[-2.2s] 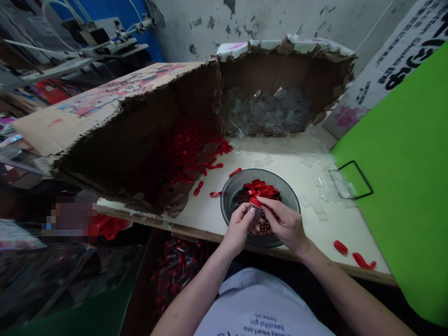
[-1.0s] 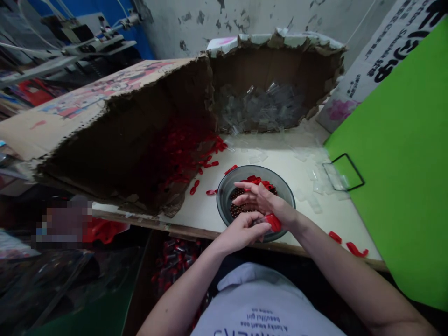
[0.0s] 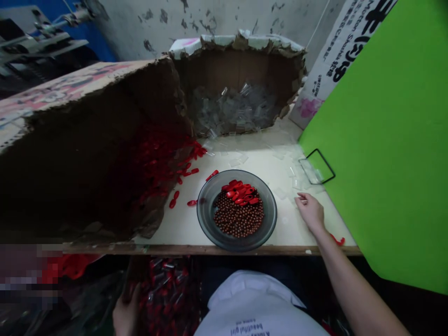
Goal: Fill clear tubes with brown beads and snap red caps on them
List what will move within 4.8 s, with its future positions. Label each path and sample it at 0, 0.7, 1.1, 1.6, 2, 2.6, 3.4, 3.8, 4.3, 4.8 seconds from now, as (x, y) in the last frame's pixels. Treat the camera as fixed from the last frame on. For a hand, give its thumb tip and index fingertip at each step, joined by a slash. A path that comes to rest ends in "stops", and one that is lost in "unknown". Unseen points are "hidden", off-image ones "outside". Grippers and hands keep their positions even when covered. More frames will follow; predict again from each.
gray metal bowl: (237, 210) (238, 209) (245, 207) (250, 205) (251, 206) (240, 210) (236, 212) stops
clear plastic tube: hidden (290, 205) (263, 205) (250, 216) (237, 214) (235, 210) (236, 207) (224, 213) (218, 215) (225, 219)
left hand: (141, 283)/(134, 293) (214, 223)/(210, 230) (226, 217)/(219, 224) (235, 215)/(226, 222) (232, 219)/(226, 226) (215, 224)/(210, 231) (205, 220)/(200, 209) (221, 213)/(224, 214) (210, 210)/(218, 211) (228, 219)/(227, 215)
right hand: (296, 198)/(297, 195) (290, 207)/(290, 204) (264, 208)/(262, 210) (253, 222)/(250, 223) (231, 222)/(230, 216) (239, 217)/(237, 206) (241, 215)/(238, 200) (231, 222)/(232, 208) (250, 225)/(246, 227) (232, 206)/(227, 198)

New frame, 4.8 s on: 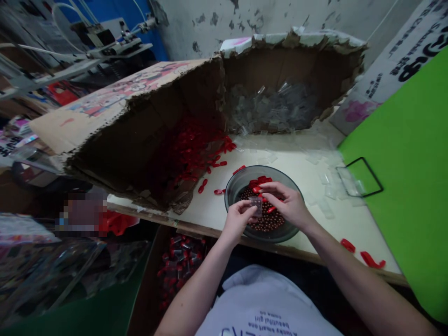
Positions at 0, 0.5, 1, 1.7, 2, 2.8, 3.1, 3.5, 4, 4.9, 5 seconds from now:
clear plastic tube: (255, 207) (252, 205) (249, 204) (271, 215) (271, 215) (273, 218) (265, 215) (272, 226) (268, 232) stops
red plastic cap: hidden hidden (271, 202) (276, 208) (277, 209) (280, 214) (270, 210) (282, 225) (279, 232) (281, 235) (282, 231)
left hand: (259, 207)/(256, 204) (255, 210)/(255, 202) (252, 207)/(251, 201) (270, 216)/(272, 215) (271, 214)/(272, 215) (276, 213)/(275, 218) (268, 209)/(267, 211) (278, 218)/(274, 228) (279, 224)/(273, 235) (277, 225)/(273, 238) (276, 222)/(272, 235)
right hand: (265, 195)/(260, 188) (279, 192)/(272, 189) (271, 206)/(272, 205) (269, 193)/(262, 188) (269, 193)/(262, 188) (280, 194)/(275, 190) (282, 201)/(277, 195) (268, 195)/(259, 192) (267, 202)/(250, 204) (254, 189)/(239, 197) (263, 183)/(248, 188)

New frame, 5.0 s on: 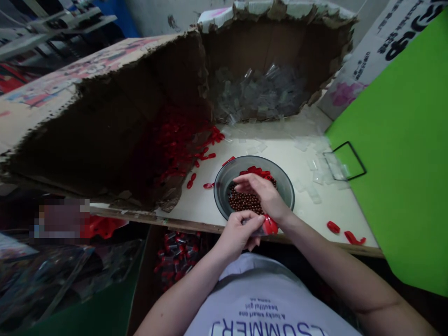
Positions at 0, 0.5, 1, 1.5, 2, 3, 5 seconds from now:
clear plastic tube: (259, 227) (265, 221) (257, 216) (254, 221) (249, 231) (246, 219) hidden
red plastic cap: (270, 225) (275, 217) (267, 212) (268, 218) (268, 228) (262, 218) hidden
left hand: (264, 215)/(261, 229) (267, 209)/(267, 222) (255, 223)/(261, 207) (259, 233)/(259, 205) (268, 242)/(265, 218) (264, 226)/(259, 211) (176, 251)/(174, 250)
right hand: (249, 177)/(234, 183) (293, 169)/(270, 166) (278, 190)/(262, 196) (270, 220)/(263, 204) (273, 219)/(263, 210) (264, 207)/(255, 203) (270, 191)/(269, 185)

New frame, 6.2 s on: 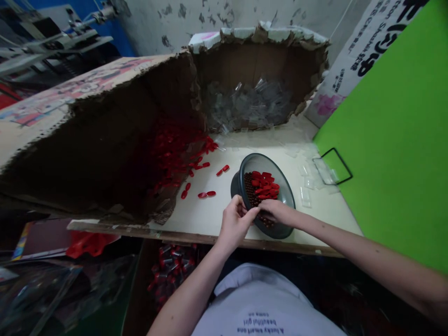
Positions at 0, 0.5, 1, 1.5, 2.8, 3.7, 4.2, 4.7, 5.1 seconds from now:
gray metal bowl: (264, 196) (256, 201) (247, 204) stops
clear plastic tube: (260, 209) (243, 207) (244, 200) (241, 207) (240, 214) (230, 201) (231, 207) (245, 213) (250, 215)
red plastic cap: hidden hidden hidden hidden hidden (248, 190) (254, 194) (255, 204) (257, 207)
left hand: (259, 208)/(246, 211) (235, 219)/(226, 224) (227, 215)/(221, 201) (242, 209)/(244, 205) (240, 221)/(243, 211) (229, 213)/(232, 196) (233, 207)/(234, 203) (248, 215)/(250, 212) (254, 216)/(254, 214)
right hand: (263, 214)/(259, 215) (243, 213)/(242, 206) (244, 209)/(244, 199) (247, 210)/(241, 198) (246, 219)/(247, 212) (250, 197)/(246, 195) (256, 185)/(255, 185) (254, 193)/(247, 188) (251, 193)/(244, 190)

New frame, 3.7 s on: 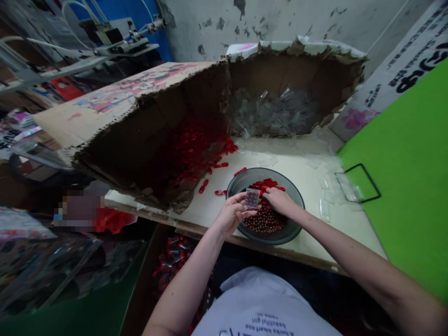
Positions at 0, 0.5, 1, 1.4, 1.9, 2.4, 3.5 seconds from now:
clear plastic tube: (252, 199) (251, 204) (266, 211) (271, 214) (272, 212) (273, 214) (277, 223)
red plastic cap: (265, 193) (274, 196) (278, 204) (279, 207) (280, 206) (284, 207) (286, 220)
left hand: (250, 209)/(253, 194) (255, 204)/(255, 201) (270, 213)/(271, 211) (275, 216)/(274, 215) (278, 209)/(277, 214) (281, 212)/(281, 216) (280, 214)/(274, 223)
right hand: (266, 201)/(262, 198) (277, 187)/(276, 188) (278, 193)/(270, 188) (275, 193)/(267, 189) (276, 190)/(271, 189) (282, 191)/(281, 188) (274, 192)/(253, 196)

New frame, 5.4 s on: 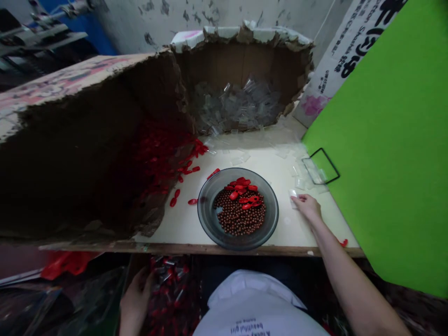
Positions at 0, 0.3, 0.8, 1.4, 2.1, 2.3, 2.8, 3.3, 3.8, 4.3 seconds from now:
gray metal bowl: (238, 208) (238, 208) (238, 208) (241, 209) (253, 204) (257, 203) (252, 207) (238, 212) stops
clear plastic tube: (295, 200) (292, 203) (265, 219) (260, 214) (259, 205) (256, 214) (236, 213) (238, 204) (225, 205) (222, 209)
left hand: (152, 272)/(151, 270) (234, 224)/(236, 216) (184, 213)/(188, 211) (205, 212)/(202, 219) (230, 198)/(222, 208) (235, 196)/(228, 205) (223, 206)/(217, 215) (208, 212)/(203, 201) (219, 206)/(231, 203) (216, 203)/(228, 202)
right hand: (291, 197)/(298, 198) (291, 204)/(291, 198) (263, 225)/(260, 216) (265, 215)/(258, 212) (259, 207)/(253, 211) (257, 217)/(254, 219) (237, 220)/(236, 213) (239, 214)/(238, 203) (228, 216)/(232, 193) (251, 202)/(250, 203)

